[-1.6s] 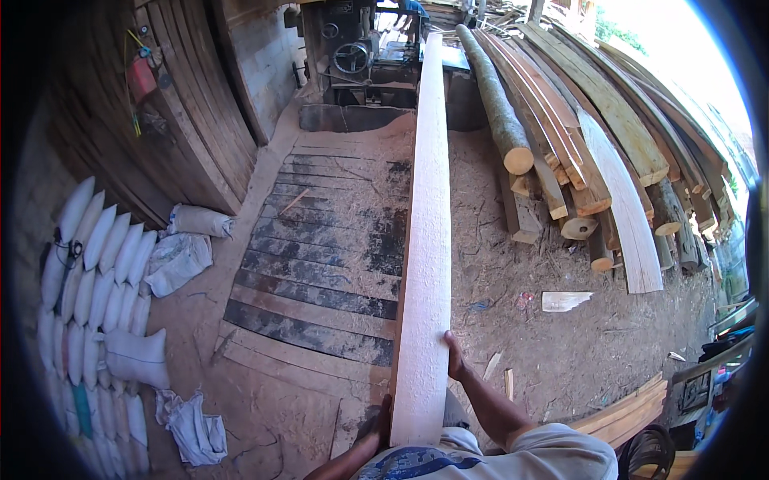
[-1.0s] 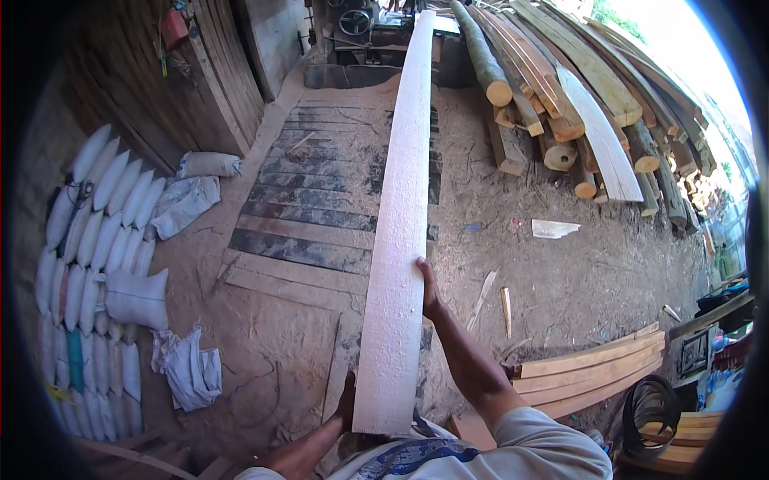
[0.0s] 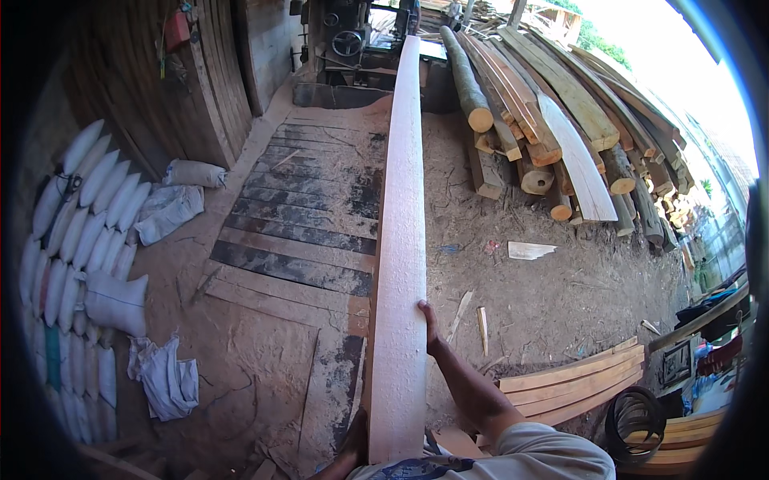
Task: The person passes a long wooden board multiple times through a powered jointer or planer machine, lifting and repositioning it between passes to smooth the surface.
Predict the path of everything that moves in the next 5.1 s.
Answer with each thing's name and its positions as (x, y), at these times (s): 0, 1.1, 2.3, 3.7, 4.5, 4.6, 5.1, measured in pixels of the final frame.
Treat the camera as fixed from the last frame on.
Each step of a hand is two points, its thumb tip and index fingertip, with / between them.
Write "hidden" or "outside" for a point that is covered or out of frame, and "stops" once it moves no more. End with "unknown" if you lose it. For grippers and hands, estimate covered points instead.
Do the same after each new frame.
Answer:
long pale wooden board: (402, 214) (407, 136) (405, 68) (408, 38) (410, 32) stops
left hand: (353, 413)/(375, 412) (373, 308)/(391, 315) (400, 145)/(391, 149) (402, 86)/(395, 91) (402, 65)/(397, 71) (402, 64)/(397, 67) (402, 59)/(397, 61)
right hand: (422, 302)/(401, 304) (426, 203)/(409, 215) (420, 110)/(411, 124) (417, 66)/(411, 74) (420, 58)/(416, 64) (420, 59)/(417, 66) (416, 59)/(417, 58)

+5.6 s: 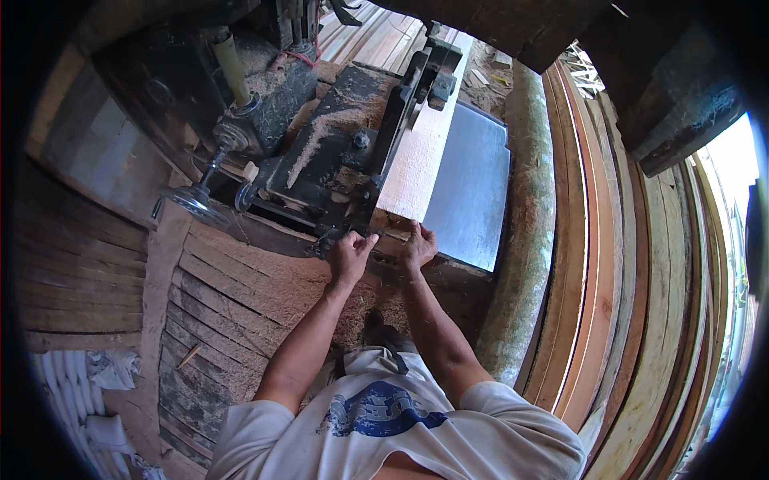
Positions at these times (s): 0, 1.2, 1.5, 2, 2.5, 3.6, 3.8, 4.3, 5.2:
long pale wooden board: (435, 114) (470, 78) (470, 78) (427, 207) (365, 406) outside outside outside outside
left hand: (376, 239)/(364, 249) (314, 304)/(302, 298) (336, 309)/(321, 296) (385, 327)/(387, 309) outside/(335, 477) outside outside outside outside
right hand: (417, 221)/(419, 227) (396, 410)/(398, 409) (381, 436)/(382, 435) outside (367, 478)/(345, 459) outside outside outside outside

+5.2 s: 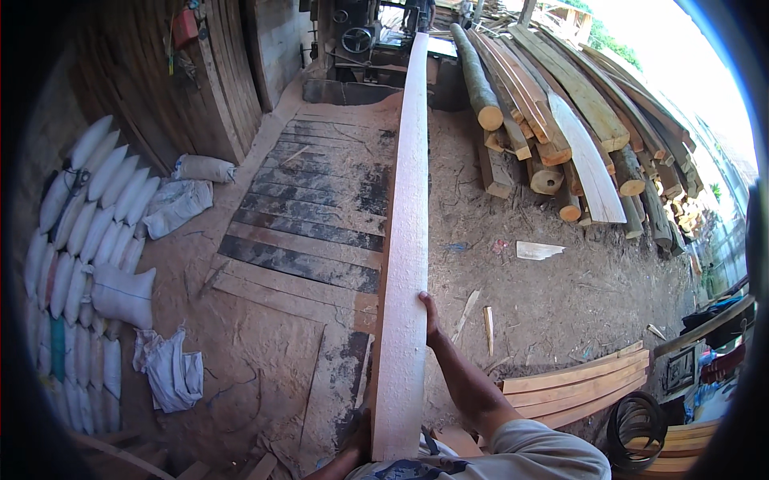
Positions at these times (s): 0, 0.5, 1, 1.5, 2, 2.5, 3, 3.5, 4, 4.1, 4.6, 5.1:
long pale wooden board: (408, 210) (415, 180) (415, 152) (416, 129) (417, 100) (418, 83) (419, 70) (419, 60) (419, 50) (420, 49) (420, 45) (421, 38)
left hand: (347, 410)/(376, 411) (361, 372)/(387, 379) (370, 322)/(395, 331) (376, 274)/(400, 284) (382, 212)/(403, 222) (388, 171)/(405, 181) (393, 138)/(408, 148) (401, 109)/(414, 117) (403, 84)/(412, 92) (405, 79)/(413, 88) (409, 70)/(415, 78) (413, 56)/(411, 63)
right hand: (423, 294)/(402, 296) (427, 261)/(410, 268) (428, 216)/(412, 226) (430, 176)/(417, 188) (429, 134)/(418, 147) (427, 112)/(419, 123) (426, 96)/(418, 106) (426, 78)/(419, 89) (424, 65)/(419, 73) (425, 63)/(419, 71) (427, 57)/(421, 64) (428, 53)/(426, 60)

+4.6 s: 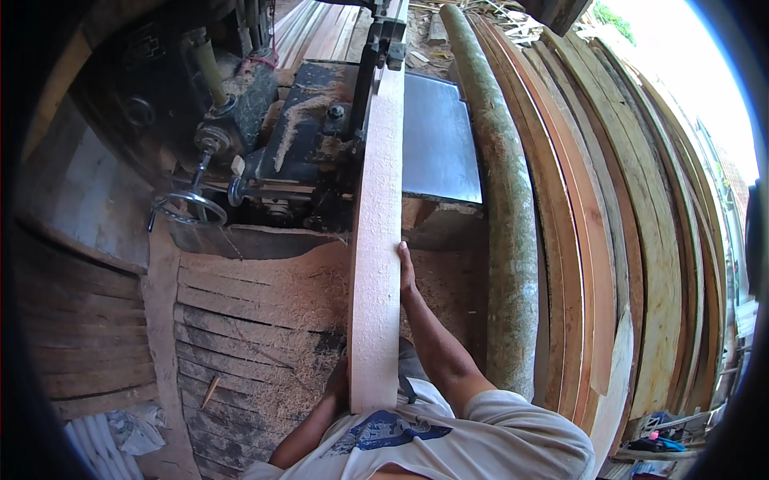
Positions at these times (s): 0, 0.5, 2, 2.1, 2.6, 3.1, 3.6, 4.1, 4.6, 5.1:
long pale wooden board: (382, 162) (385, 132) (375, 86) (375, 86) (375, 86) (375, 86) (387, 109) (397, 221) (397, 421) outside
left hand: (349, 355)/(368, 357) (357, 327)/(354, 297) (322, 348)/(320, 358) (310, 385)/(310, 397) (310, 307)/(297, 312) (337, 314)/(319, 312) (364, 223)/(354, 222) (400, 396)/(389, 371) outside outside
right hand: (402, 244)/(382, 245) (408, 251)/(397, 245) (383, 219)/(390, 201) (401, 257)/(405, 242) (438, 338)/(445, 334) (427, 396)/(428, 398) (443, 442)/(439, 443) (438, 444)/(435, 439) outside/(391, 477) outside

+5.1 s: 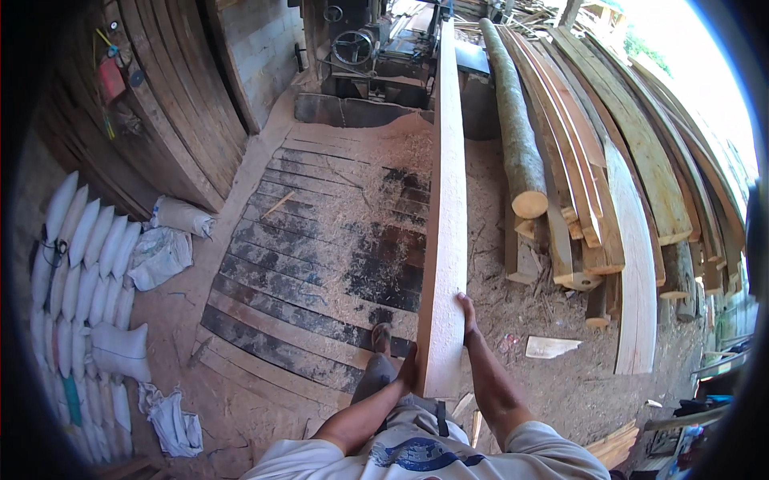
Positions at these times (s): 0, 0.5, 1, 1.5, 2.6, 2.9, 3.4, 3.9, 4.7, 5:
long pale wooden board: (449, 192) (411, 290) (368, 394) (358, 460) (392, 356) (400, 328) (411, 255) (428, 173) (440, 97) (444, 82)
left hand: (413, 346)/(427, 357) (352, 447)/(377, 452) outside outside outside outside/(357, 471) (366, 465)/(361, 427) (380, 396)/(380, 369) (414, 232)/(411, 223) (420, 194)/(415, 193)
right hand: (463, 295)/(442, 298) (400, 412)/(388, 402) (367, 458)/(360, 442) outside (392, 430)/(383, 415) (402, 400)/(392, 393) (417, 331)/(403, 328) (431, 251)/(419, 255) (443, 159)/(436, 169) (448, 135)/(440, 144)

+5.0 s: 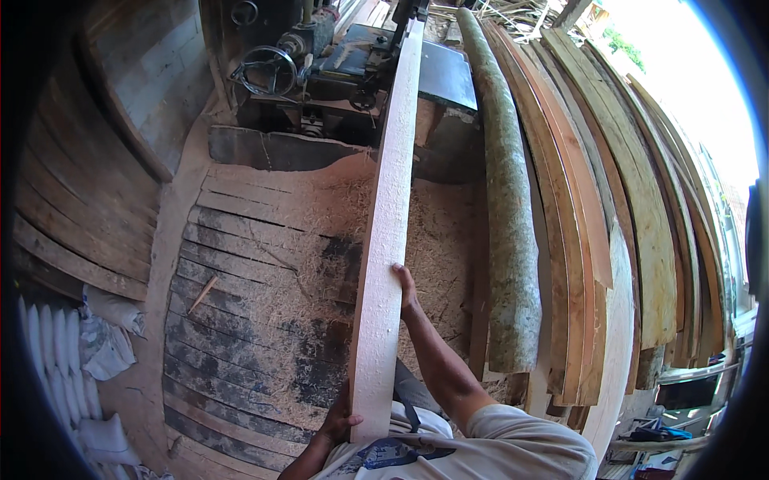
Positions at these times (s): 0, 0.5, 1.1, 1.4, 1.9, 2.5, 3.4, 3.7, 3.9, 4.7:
long pale wooden board: (394, 182) (396, 133) (401, 97) (405, 85) (405, 75) (411, 69) (406, 47) stops
left hand: (359, 422)/(351, 381) (365, 324)/(355, 293) (376, 207)/(371, 194) (385, 163)/(381, 162) (384, 137)/(375, 137) (405, 78)/(397, 83) (327, 165)/(319, 173) (367, 128)/(357, 132) (348, 168)/(336, 175) (392, 121)/(380, 132)
right hand: (396, 265)/(383, 265) (400, 188)/(388, 195) (406, 126)/(395, 134) (413, 112)/(405, 119) (415, 128)/(408, 120) (413, 84)/(413, 90) (438, 220)/(440, 225) (429, 244)/(430, 249) (426, 280)/(431, 293) (433, 398)/(433, 400)

